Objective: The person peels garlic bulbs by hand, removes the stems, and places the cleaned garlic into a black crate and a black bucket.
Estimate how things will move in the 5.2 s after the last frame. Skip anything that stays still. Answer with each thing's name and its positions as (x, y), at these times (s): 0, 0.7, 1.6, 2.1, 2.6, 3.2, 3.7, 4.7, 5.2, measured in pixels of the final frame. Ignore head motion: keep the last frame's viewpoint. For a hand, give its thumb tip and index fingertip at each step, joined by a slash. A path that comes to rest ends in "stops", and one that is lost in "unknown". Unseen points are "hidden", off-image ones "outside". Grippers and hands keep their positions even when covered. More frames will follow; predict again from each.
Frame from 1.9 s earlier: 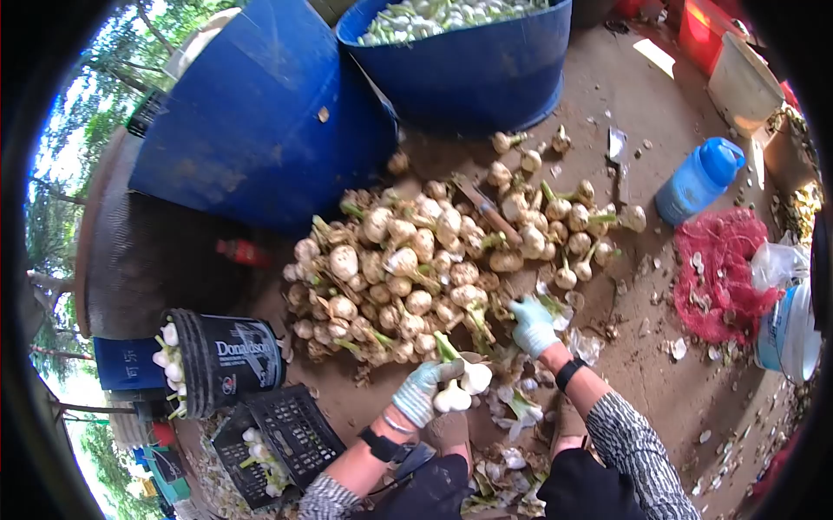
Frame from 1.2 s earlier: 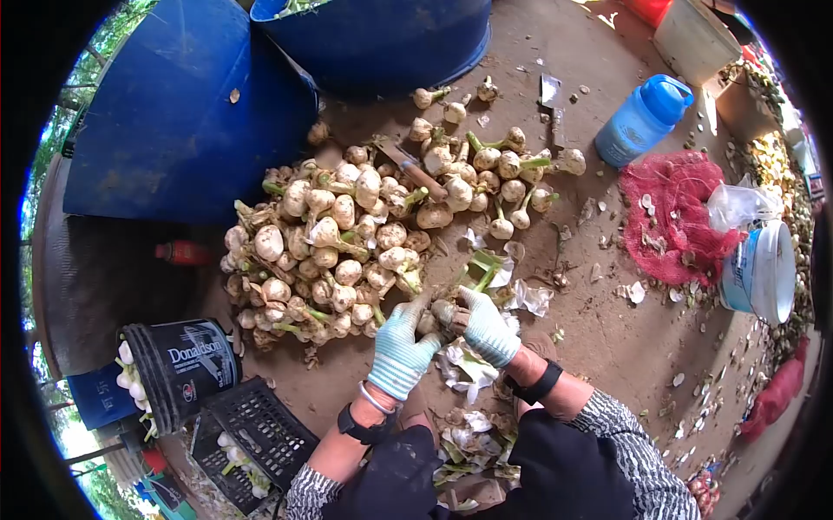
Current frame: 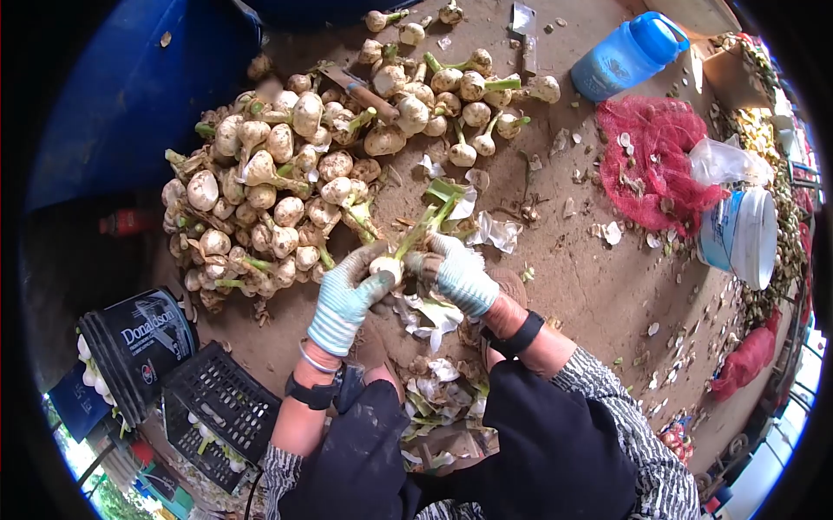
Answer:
garlic bulb with green stem: (385, 270) (388, 277) (380, 280) (377, 276) (379, 277) (377, 273) (379, 273) (378, 285) (379, 287)
left hand: (391, 277)/(379, 250) (379, 286)/(381, 261) (390, 284)/(374, 247) (383, 291)/(369, 260) (388, 292)/(372, 260) (385, 286)/(371, 258) (385, 282)/(372, 258) (377, 281)/(376, 264) (370, 275)/(372, 262)
right hand: (404, 264)/(401, 258) (419, 255)/(415, 241) (392, 258)/(390, 268) (387, 264)/(388, 275) (401, 279)/(384, 266) (405, 279)/(402, 279) (403, 270)/(398, 264) (397, 271)/(399, 253) (387, 270)/(388, 258)

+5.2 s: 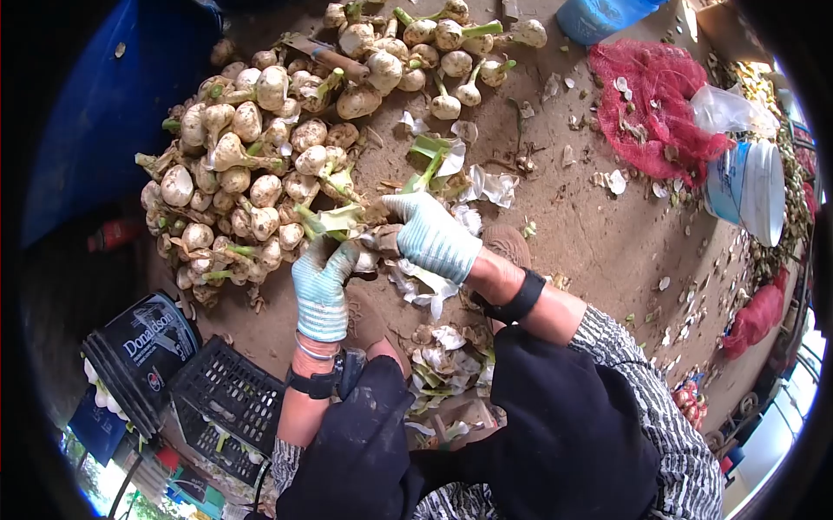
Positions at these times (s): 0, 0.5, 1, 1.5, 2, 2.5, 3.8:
garlic bulb with green stem: (363, 259) (337, 246) (354, 264) (339, 253) (340, 248) (350, 260) (347, 287)
left hand: (352, 246)/(354, 232) (319, 232)/(328, 227) (340, 255)/(336, 230) (320, 245)/(321, 220) (318, 238)/(326, 227) (333, 236)/(337, 234) (351, 252)/(359, 252)
right hand: (369, 239)/(369, 226) (393, 239)/(384, 220) (375, 245)/(382, 235) (369, 250)/(370, 241) (390, 234)/(385, 219) (389, 251)/(357, 222) (446, 136)/(432, 116)

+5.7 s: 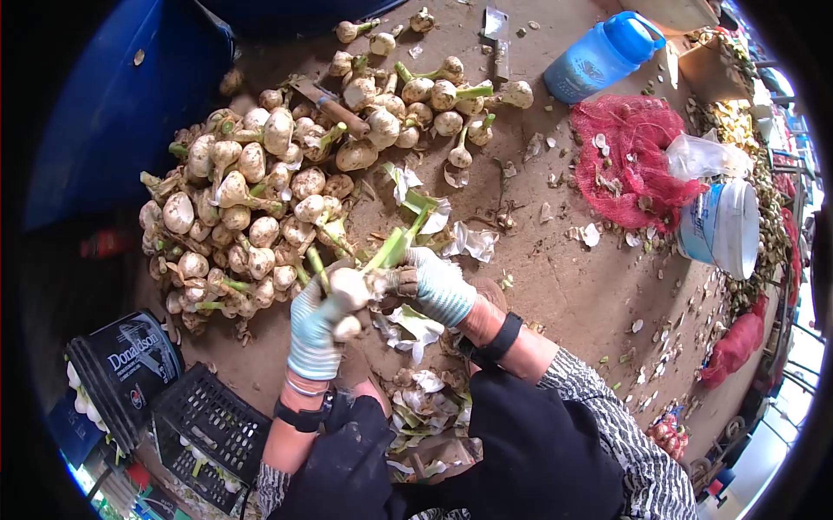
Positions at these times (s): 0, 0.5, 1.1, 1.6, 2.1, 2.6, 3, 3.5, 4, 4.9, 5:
garlic bulb with green stem: (346, 328) (322, 309) (337, 309) (333, 303) (336, 301) (343, 313) (321, 300) (326, 306) (314, 319) hidden hidden
garlic bulb with green stem: (349, 287) (349, 285) (380, 309) (359, 270) (365, 261) (365, 286) (347, 280) (353, 289) (331, 299) hidden hidden
left hand: (352, 295)/(347, 268) (341, 293)/(342, 261) (344, 283)/(344, 273) (344, 260)/(344, 259) (338, 266)/(346, 263) (363, 286)/(361, 284) (327, 269)/(333, 269) (330, 282)/(333, 274) (299, 290)/(318, 287) unknown
right hand: (376, 292)/(371, 280) (392, 278)/(381, 267) (394, 280)/(385, 275) (400, 289)/(385, 266) (397, 276)/(387, 262) (383, 323)/(374, 315) (460, 229)/(440, 212) (391, 259)/(383, 241) (364, 267)/(349, 253) (404, 285)/(402, 271) (396, 294)/(394, 278)

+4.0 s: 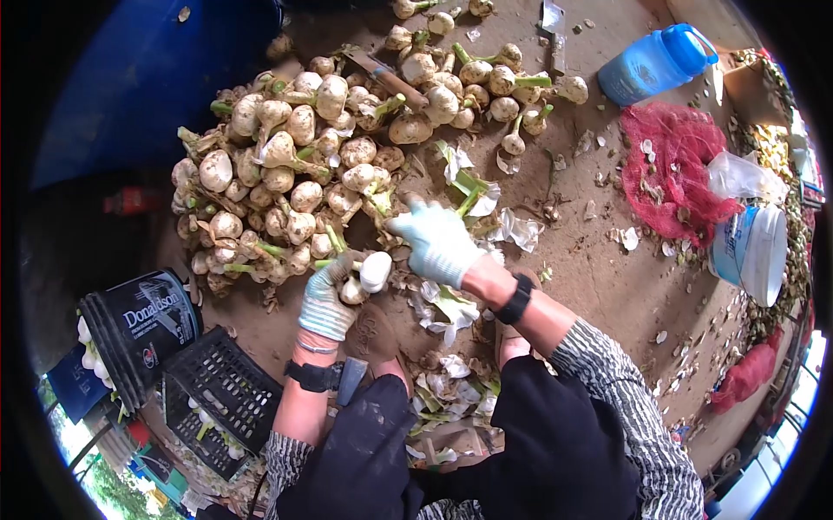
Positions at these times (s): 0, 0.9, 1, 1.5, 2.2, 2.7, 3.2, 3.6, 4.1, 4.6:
garlic bulb with green stem: hidden (451, 262) (452, 269) (624, 372) outside outside hidden hidden hidden hidden
right hand: (410, 242)/(396, 225) (453, 264)/(451, 249) (446, 272)/(445, 255) (673, 370)/(649, 315) unknown

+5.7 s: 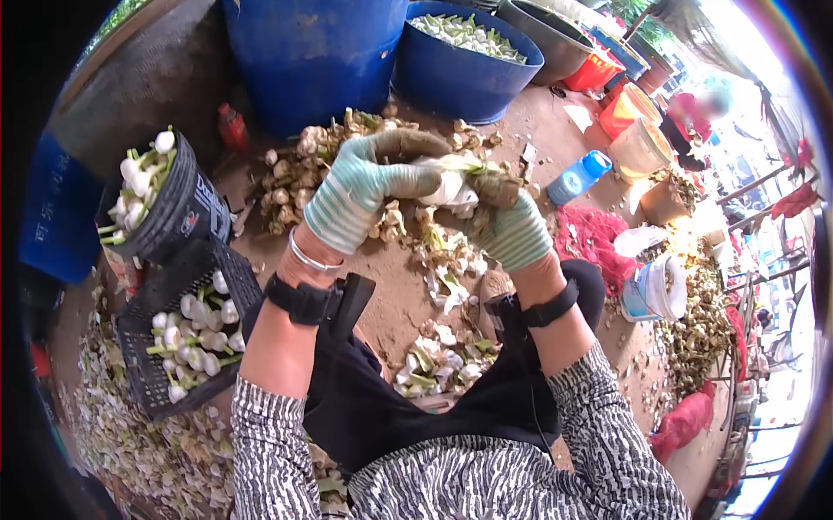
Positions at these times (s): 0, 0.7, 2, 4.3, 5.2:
garlic bulb with green stem: (440, 179) (435, 208) (438, 199) (417, 218) (466, 287)
left hand: (438, 179)/(441, 155) (428, 176)/(449, 171) (451, 155)/(460, 168) (415, 201)/(409, 198) (459, 267)/(452, 271)
right hand: (483, 176)/(449, 164) (509, 212)/(490, 207) (492, 268)/(479, 255) (522, 197)/(523, 189) (438, 265)/(423, 254)

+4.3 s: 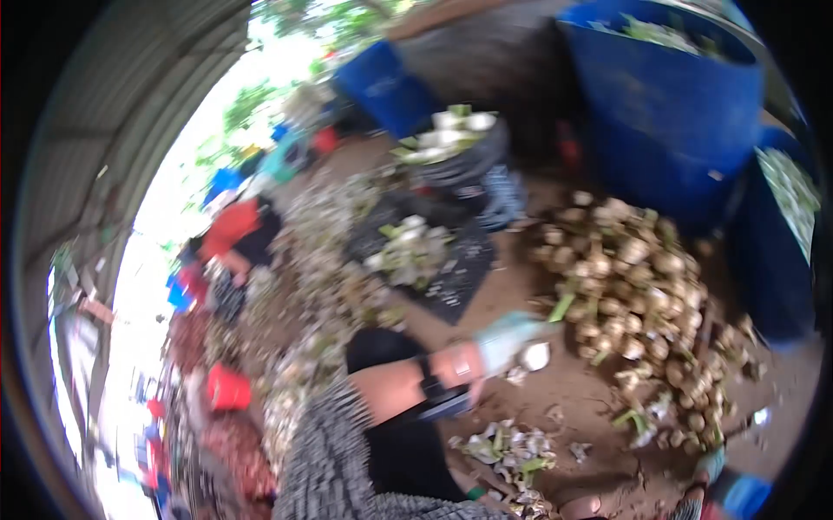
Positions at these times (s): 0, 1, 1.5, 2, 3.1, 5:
garlic bulb with green stem: (535, 354) (512, 434) (495, 421) (484, 442) (479, 449) (443, 428)
garlic bulb with green stem: hidden hidden hidden (542, 397) (534, 405) (452, 406)
left hand: (548, 341)/(554, 336) (517, 417)/(519, 415) (496, 439)/(490, 413) (497, 454)/(496, 434) (491, 442)/(496, 433) (438, 415)/(453, 411)
right hand: (708, 452)/(718, 446) (558, 408)/(564, 389) (538, 395)/(534, 373) (540, 410)/(553, 386) (584, 380)/(578, 353) (473, 441)/(474, 433)

